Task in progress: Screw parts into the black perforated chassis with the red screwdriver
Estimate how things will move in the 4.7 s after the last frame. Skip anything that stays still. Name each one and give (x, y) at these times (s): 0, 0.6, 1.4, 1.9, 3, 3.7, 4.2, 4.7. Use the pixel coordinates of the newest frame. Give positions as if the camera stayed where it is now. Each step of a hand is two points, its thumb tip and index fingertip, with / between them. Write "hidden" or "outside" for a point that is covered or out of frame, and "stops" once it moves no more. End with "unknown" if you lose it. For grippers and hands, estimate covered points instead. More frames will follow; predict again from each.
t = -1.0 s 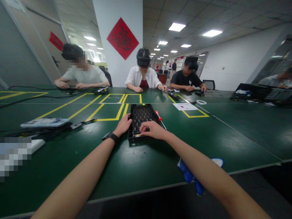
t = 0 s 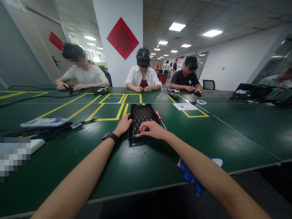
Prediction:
red and black screwdriver: (160, 119) (160, 119) (160, 119) (160, 119) hidden (159, 110) (155, 113) (162, 110)
left hand: (130, 120)/(131, 113) (130, 120)/(131, 113) (130, 120)/(131, 113) (130, 121)/(133, 114) (132, 121)/(136, 118) (132, 120)/(136, 119) (132, 120)/(136, 119) (142, 123)/(142, 120)

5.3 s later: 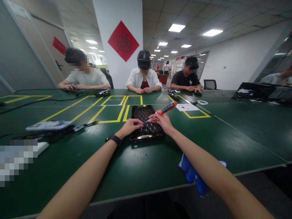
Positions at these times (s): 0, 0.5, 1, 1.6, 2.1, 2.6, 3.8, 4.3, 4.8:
red and black screwdriver: (162, 113) (160, 112) (160, 113) (160, 113) (159, 113) (155, 115) (151, 115) (149, 116) (149, 116)
left hand: (143, 126)/(143, 125) (143, 126)/(143, 126) (142, 125)/(143, 125) (142, 125)/(143, 126) (142, 125)/(143, 126) (142, 126)/(143, 126) (135, 116)/(137, 126) (136, 117)/(136, 131) (136, 116)/(134, 130)
right hand: (156, 112)/(156, 114) (155, 113)/(156, 114) (154, 115)/(155, 115) (154, 114)/(156, 116) (154, 115)/(155, 116) (149, 119)/(148, 120) (145, 120)/(145, 121) (143, 122)/(144, 123) (143, 122)/(144, 123)

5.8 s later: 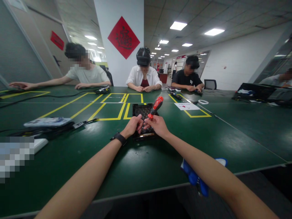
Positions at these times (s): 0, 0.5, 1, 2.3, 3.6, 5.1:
red and black screwdriver: (151, 115) (151, 115) (151, 116) (150, 118) (165, 110) (153, 114)
left hand: (140, 115)/(139, 130) (138, 114)/(138, 129) (138, 114)/(139, 129) (141, 115)/(140, 131) (151, 127)/(148, 124) (141, 116)/(136, 127)
right hand: (145, 121)/(146, 122) (144, 122)/(146, 123) (145, 122)/(145, 123) (144, 124)/(144, 126) (160, 110)/(157, 114) (147, 116)/(147, 120)

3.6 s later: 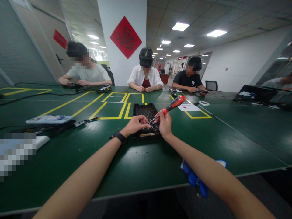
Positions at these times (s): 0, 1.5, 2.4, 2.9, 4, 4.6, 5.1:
red and black screwdriver: (166, 110) (154, 114) (154, 114) (154, 115) (184, 108) (174, 105) (168, 103)
left hand: (151, 127)/(148, 124) (142, 116)/(137, 127) (143, 114)/(138, 128) (143, 115)/(139, 130) (135, 118)/(132, 112) (136, 117)/(137, 113) (136, 119)/(137, 113)
right hand: (162, 111)/(159, 114) (148, 116)/(148, 120) unknown

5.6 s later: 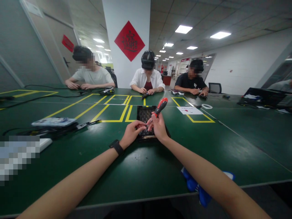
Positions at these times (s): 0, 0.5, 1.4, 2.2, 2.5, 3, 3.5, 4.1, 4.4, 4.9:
left hand: (145, 127)/(146, 126) (148, 131)/(147, 130) (148, 131)/(148, 131) (149, 133)/(147, 130) (147, 131)/(147, 131) stops

